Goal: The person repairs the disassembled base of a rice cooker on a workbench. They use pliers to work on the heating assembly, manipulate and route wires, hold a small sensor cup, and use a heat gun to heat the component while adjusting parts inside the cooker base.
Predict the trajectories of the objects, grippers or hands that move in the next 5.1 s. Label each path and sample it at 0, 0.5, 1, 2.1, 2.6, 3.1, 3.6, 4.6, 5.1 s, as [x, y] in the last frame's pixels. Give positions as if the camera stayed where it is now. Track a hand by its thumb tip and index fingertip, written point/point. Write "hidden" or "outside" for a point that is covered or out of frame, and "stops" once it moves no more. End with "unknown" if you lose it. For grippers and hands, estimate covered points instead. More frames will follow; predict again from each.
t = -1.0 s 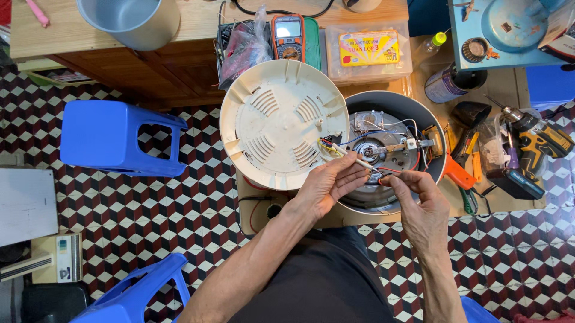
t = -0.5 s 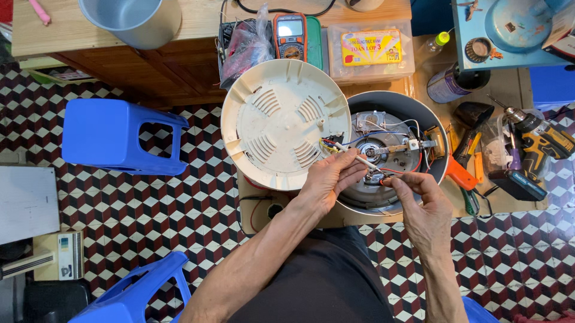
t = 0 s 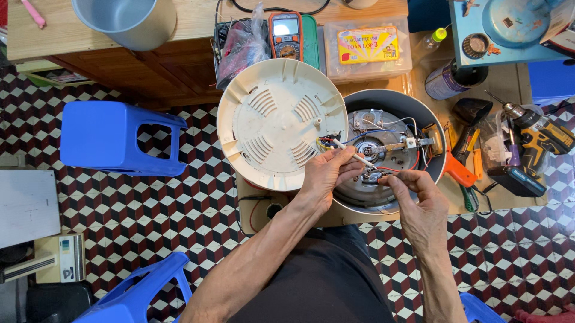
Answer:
white sleeved wire: [362, 160] [362, 163] [361, 164] [367, 182] [360, 183] [358, 184] [359, 186] [358, 177] [355, 175]
left hand: [350, 149]/[357, 154] [353, 175]/[355, 150] [351, 167]/[354, 157] [363, 183]/[366, 176] [353, 186]/[355, 179] [353, 189]/[354, 180] [353, 189]/[356, 181] [344, 180]/[349, 172] [347, 179]/[350, 171]
right hand: [392, 181]/[392, 177] [391, 178]/[390, 173] [393, 177]/[386, 174] [382, 184]/[379, 181] [378, 191]/[374, 185] [373, 190]/[372, 185] [373, 190]/[372, 186] [362, 190]/[368, 175] [363, 183]/[366, 175]

